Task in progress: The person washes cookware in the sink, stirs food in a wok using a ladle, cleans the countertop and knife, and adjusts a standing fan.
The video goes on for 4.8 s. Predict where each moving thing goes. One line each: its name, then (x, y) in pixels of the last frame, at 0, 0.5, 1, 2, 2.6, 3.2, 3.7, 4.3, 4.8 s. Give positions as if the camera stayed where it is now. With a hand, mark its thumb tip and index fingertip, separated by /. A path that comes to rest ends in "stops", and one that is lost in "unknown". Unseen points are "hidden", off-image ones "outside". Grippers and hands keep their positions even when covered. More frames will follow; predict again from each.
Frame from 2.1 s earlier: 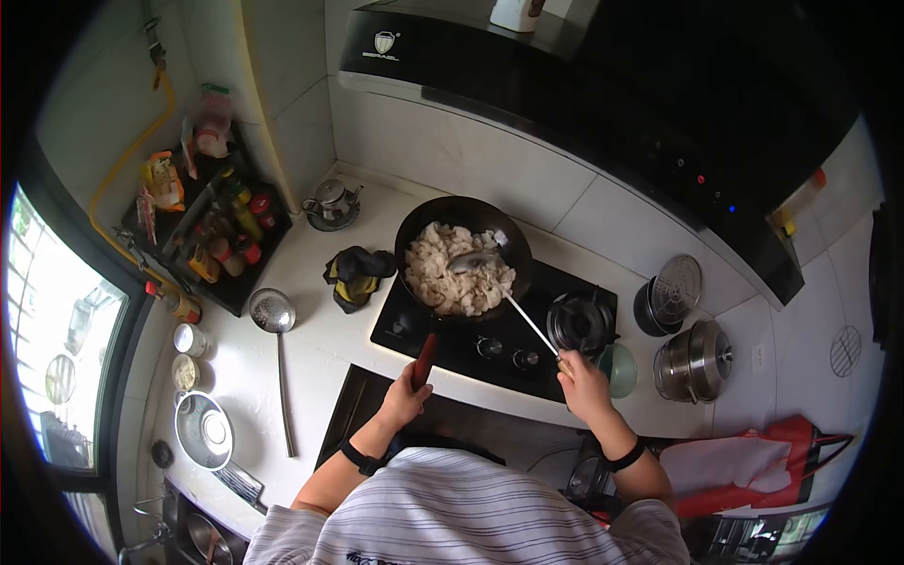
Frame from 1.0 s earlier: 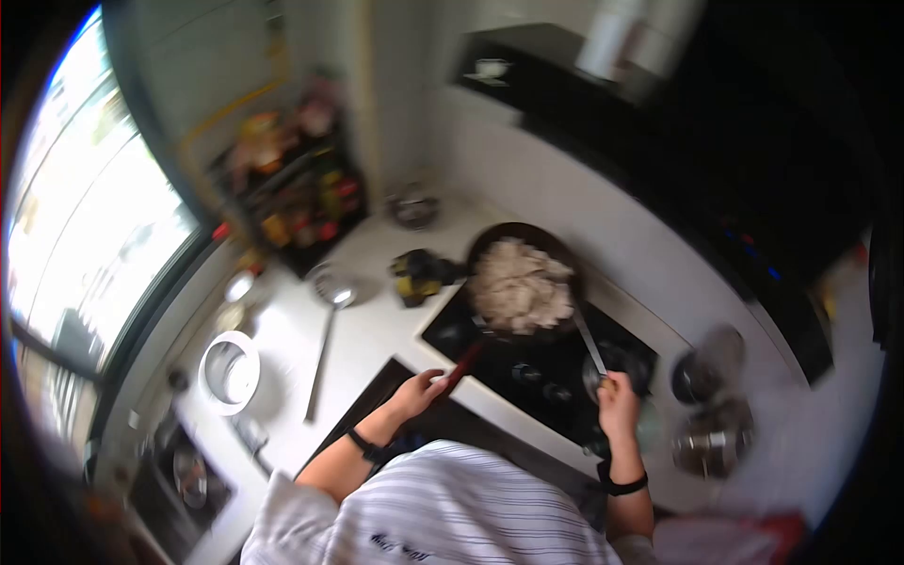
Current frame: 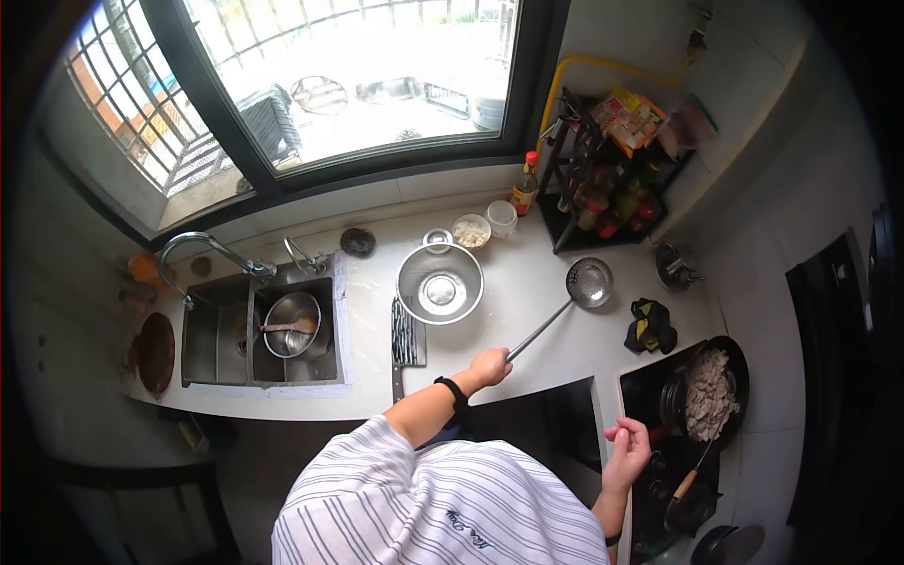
long steel slotted skimmer: (565, 307) (451, 289) (461, 298) (573, 253) stops
stainless steel bowl: (439, 282) (439, 282) (467, 283) (603, 275) stops
cleaver with patterned blade: (407, 343) (407, 343) (407, 343) (400, 345) (324, 372) (255, 370) (263, 387) (234, 368) (218, 366)
dark grey and yellow cloth: (650, 326) (650, 326) (650, 326) (646, 327) (434, 274) (353, 320) (458, 322) (413, 329) (460, 371)
left hand: (506, 366)/(501, 361) (366, 379)/(358, 377) (407, 367)/(411, 366) (401, 392)/(386, 383) (309, 417)/(306, 415) (246, 419)/(241, 417) (256, 435)/(252, 429) (236, 423)/(231, 420) (220, 417)/(216, 415)
right hand: (624, 428)/(621, 421) (538, 336)/(537, 329) (492, 312)/(496, 314) (628, 321)/(647, 314) (411, 294)/(421, 271) (361, 317)/(362, 302) (436, 329)/(446, 306) (418, 328)/(420, 304) (440, 386)/(458, 360)

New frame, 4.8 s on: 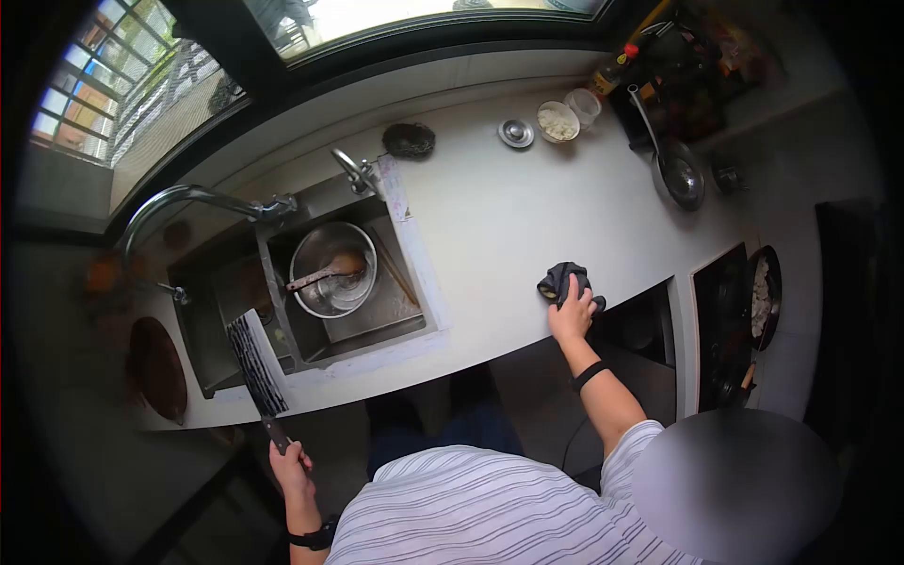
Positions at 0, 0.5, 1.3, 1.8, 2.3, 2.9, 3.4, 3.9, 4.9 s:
cleaver with patterned blade: (260, 371) (202, 429) (195, 355) (215, 337) (226, 329) (215, 323) (210, 300) (215, 293) (198, 336)
dark grey and yellow cloth: (569, 285) (268, 384) (400, 298) (414, 161) (434, 144) (440, 247) stops
left hand: (297, 443)/(290, 444) (227, 482)/(221, 478) (197, 399)/(201, 400) (216, 381)/(218, 382) (226, 373)/(228, 373) (222, 346)/(230, 343) (219, 306)/(220, 302) (230, 290)/(235, 292) (200, 354)/(208, 359)
right hand: (555, 307)/(572, 275) (268, 400)/(276, 375) (385, 290)/(413, 263) (402, 193)/(385, 170) (409, 162)/(396, 141) (264, 262)/(247, 238) (189, 310)/(184, 278) (191, 323)/(191, 316) (195, 322)/(192, 309)

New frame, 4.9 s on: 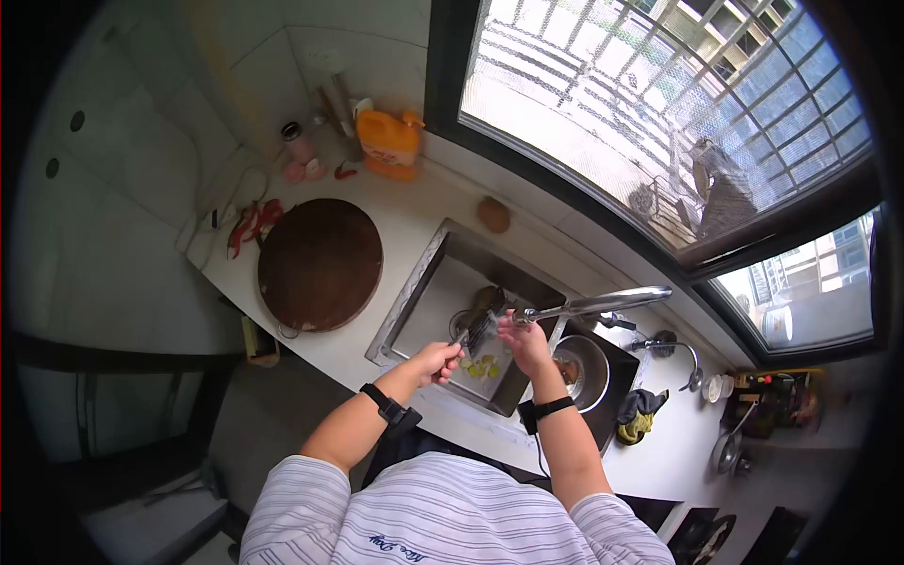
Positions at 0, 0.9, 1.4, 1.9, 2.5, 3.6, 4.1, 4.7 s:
cleaver with patterned blade: (475, 331) (475, 334) (475, 325) (477, 328) (451, 318) (480, 315) (467, 333) (455, 327)
brown scrubbing rag: (484, 302) (484, 302) hidden hidden (489, 309) (468, 332) (508, 327) (519, 324)
left hand: (460, 346)/(460, 356) (452, 369)/(443, 371) (444, 360)/(437, 348) (447, 363)/(441, 351) (433, 348)/(441, 348) (450, 363)/(454, 359) (439, 358)/(436, 353) (427, 361)/(420, 353)
right hand: (506, 329)/(506, 313) (506, 311)/(512, 301) (509, 308)/(499, 309) (498, 327)/(505, 305) (492, 314)/(503, 311) (461, 345)/(469, 341) (510, 327)/(513, 325) (511, 320)/(515, 313)

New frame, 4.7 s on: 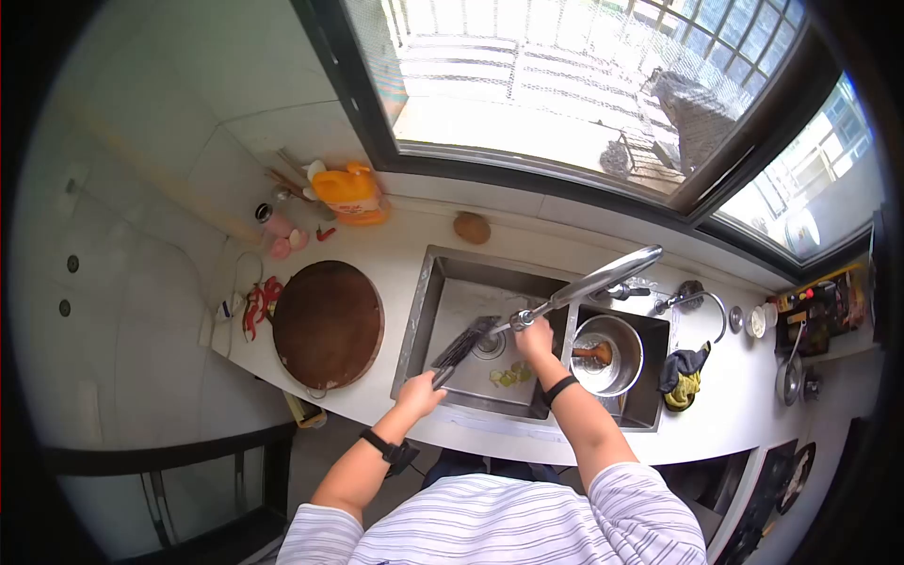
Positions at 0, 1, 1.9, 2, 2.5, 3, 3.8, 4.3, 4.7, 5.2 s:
cleaver with patterned blade: (463, 347) (484, 330) (300, 321) stops
brown scrubbing rag: (531, 325) (529, 330) (521, 335) (517, 327) (508, 341) (494, 347) (498, 314) (507, 334) (504, 326) (505, 347)
left hand: (443, 388)/(435, 382) (458, 377)/(455, 370) (351, 392)/(321, 390) (373, 398)/(340, 401) (431, 337)/(394, 337) (394, 249)/(378, 235) (495, 305)/(503, 306) (509, 323)/(522, 330) (523, 337)/(521, 336) (503, 344)/(496, 347)
right hand: (518, 324)/(521, 316) (517, 346)/(519, 321) (485, 357)/(484, 344) (509, 343)/(516, 330) (505, 347)/(516, 329) (501, 356)/(507, 338) (499, 331)/(507, 306) (496, 303)/(498, 300) (489, 302)/(489, 301) (512, 323)/(513, 324)

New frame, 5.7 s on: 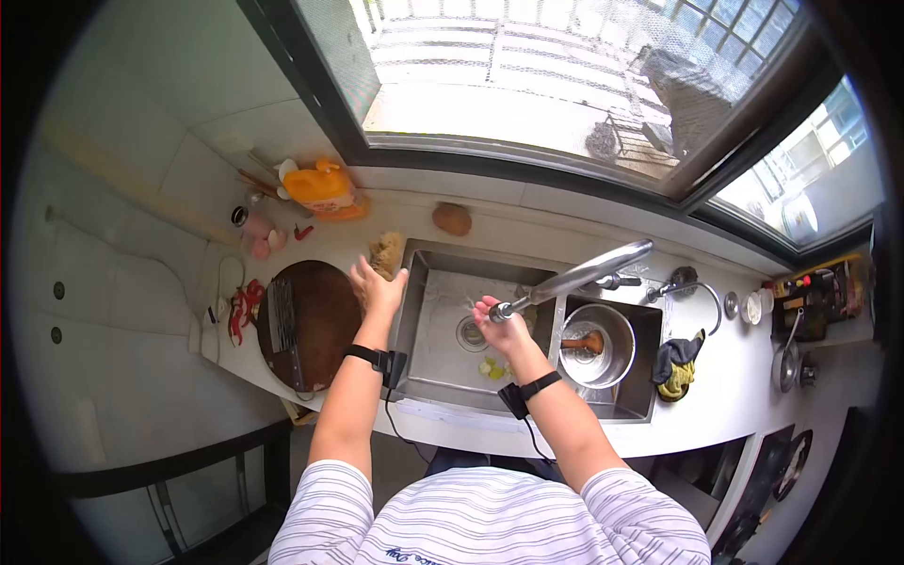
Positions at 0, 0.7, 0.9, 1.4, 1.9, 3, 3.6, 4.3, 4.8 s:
green vegetable scraps: (492, 369) (492, 369) (492, 369) (492, 369) (495, 366) (423, 369) (419, 386) (348, 398) (275, 410)
chrome faucet handle: (626, 281) (623, 278) (621, 276) (610, 278) (598, 279) stops
left hand: (405, 275)/(372, 261) (472, 321)/(474, 297) (457, 324)/(460, 298) (470, 354)/(467, 342) (387, 418)/(386, 410) (357, 470)/(354, 462) (373, 492)/(370, 486) (323, 511)/(319, 505) (295, 542)/(293, 539)
right hand: (495, 300)/(486, 298) (621, 284)/(629, 279) (620, 287)/(631, 278) (509, 310)/(512, 300) (498, 343)/(507, 327) (432, 357)/(438, 347) (406, 384)/(403, 380) (343, 380)/(339, 382) (273, 400)/(272, 404)

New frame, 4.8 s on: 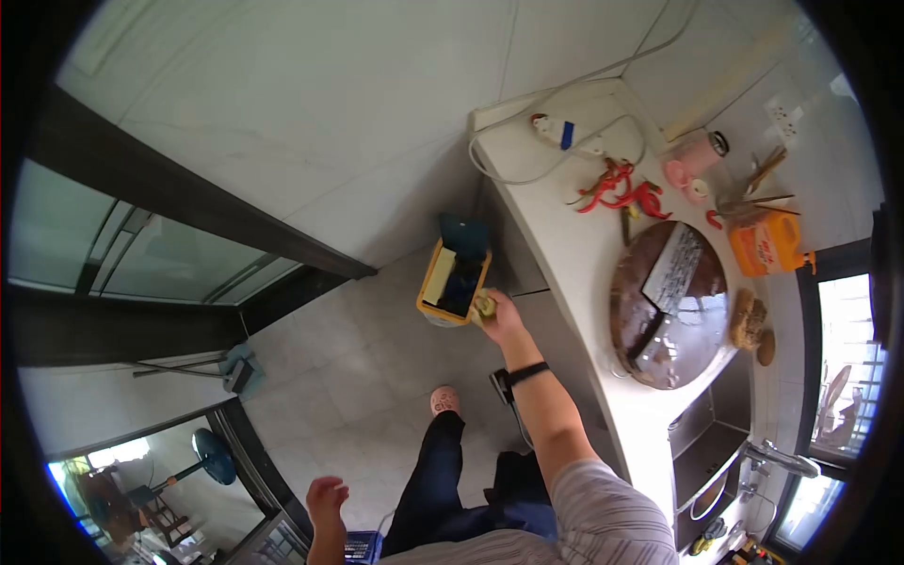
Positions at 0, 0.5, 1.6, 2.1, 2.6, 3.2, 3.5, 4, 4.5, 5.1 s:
small green vegetable pieces: hidden hidden (635, 407) (635, 407) (631, 415) (665, 432) (648, 427) (653, 431) (568, 399) hidden
left hand: (336, 491)/(334, 484) (333, 465)/(332, 455) (591, 502)/(591, 490) (577, 512)/(577, 502) (559, 520)/(560, 508) (565, 507)/(568, 494) (497, 495)/(498, 482) (490, 515)/(489, 503) (369, 517)/(366, 507) (440, 491)/(444, 474)
right hand: (489, 290)/(479, 290) (507, 334)/(502, 337) (626, 417)/(621, 413) (637, 432)/(633, 428) (632, 408)/(629, 402) (672, 423)/(669, 424) (663, 425)/(660, 429) (650, 431)/(647, 428) (577, 397)/(580, 385) (671, 470)/(665, 475)

